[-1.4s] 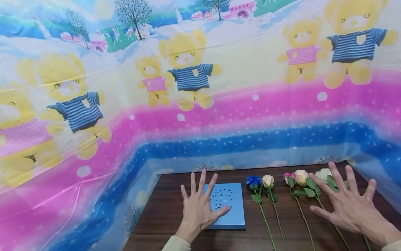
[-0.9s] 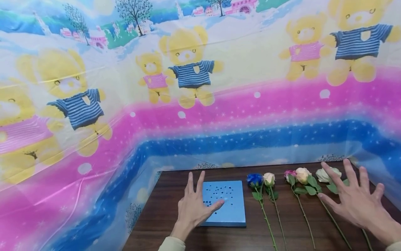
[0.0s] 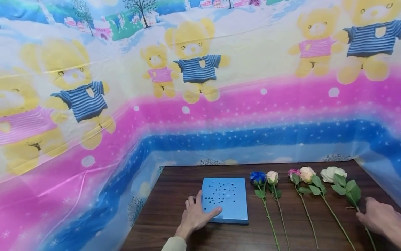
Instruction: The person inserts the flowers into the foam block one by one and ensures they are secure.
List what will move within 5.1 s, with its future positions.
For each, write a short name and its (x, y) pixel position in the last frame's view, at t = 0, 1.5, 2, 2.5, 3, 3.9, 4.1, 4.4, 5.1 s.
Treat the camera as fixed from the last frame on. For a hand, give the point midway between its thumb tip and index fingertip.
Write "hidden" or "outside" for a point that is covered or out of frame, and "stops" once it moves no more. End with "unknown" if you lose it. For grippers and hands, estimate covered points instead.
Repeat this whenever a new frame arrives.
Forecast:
large white rose: (348, 193) hidden hidden hidden (337, 157) (313, 148) (309, 148) (304, 149) (292, 150)

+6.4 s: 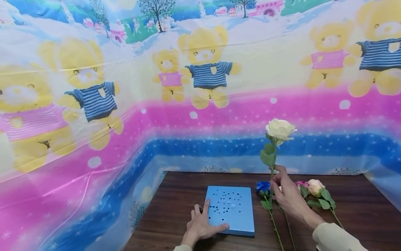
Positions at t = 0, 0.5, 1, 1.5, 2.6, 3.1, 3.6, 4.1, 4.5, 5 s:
large white rose: (273, 160) (264, 160) (250, 158) (244, 156) (230, 157) (227, 157) (223, 157) stops
right hand: (263, 172) (254, 172) (240, 171) (234, 168) (222, 169) (218, 169) (215, 169) stops

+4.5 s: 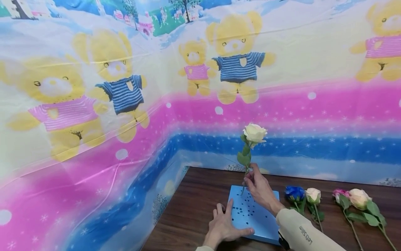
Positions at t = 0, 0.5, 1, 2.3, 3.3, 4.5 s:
large white rose: (248, 158) (247, 158) (245, 159) (241, 160) stops
right hand: (239, 170) (237, 170) (236, 171) (235, 173) (240, 170) (274, 170)

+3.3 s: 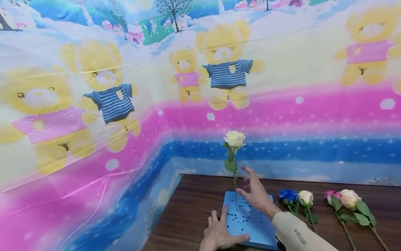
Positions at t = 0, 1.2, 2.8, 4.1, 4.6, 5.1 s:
peach rose: (368, 223) (368, 223) (368, 223) hidden hidden (367, 203)
right hand: (234, 175) (267, 174) unknown

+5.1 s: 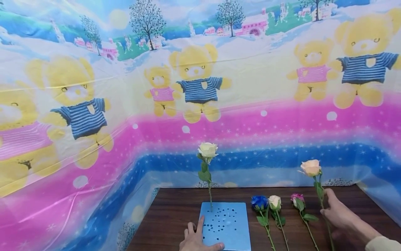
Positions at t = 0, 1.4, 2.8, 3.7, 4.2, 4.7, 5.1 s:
peach rose: (321, 199) (309, 177) (249, 175) (232, 176) (229, 176) (225, 177) (225, 177)
right hand: (311, 198) (295, 174) (239, 176) (222, 182) (219, 183) (215, 186) (215, 186)

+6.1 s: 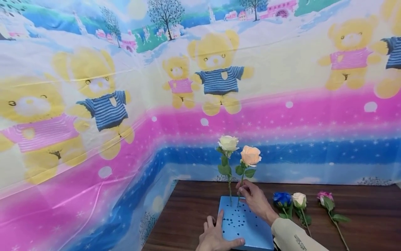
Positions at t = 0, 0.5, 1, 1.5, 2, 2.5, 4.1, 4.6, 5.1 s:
small pink rose: (335, 222) (335, 222) (335, 222) (335, 222) (335, 222) (335, 222) hidden hidden (337, 214)
right hand: (233, 185) (236, 183) (250, 178) (271, 176) (297, 177) (322, 181) unknown

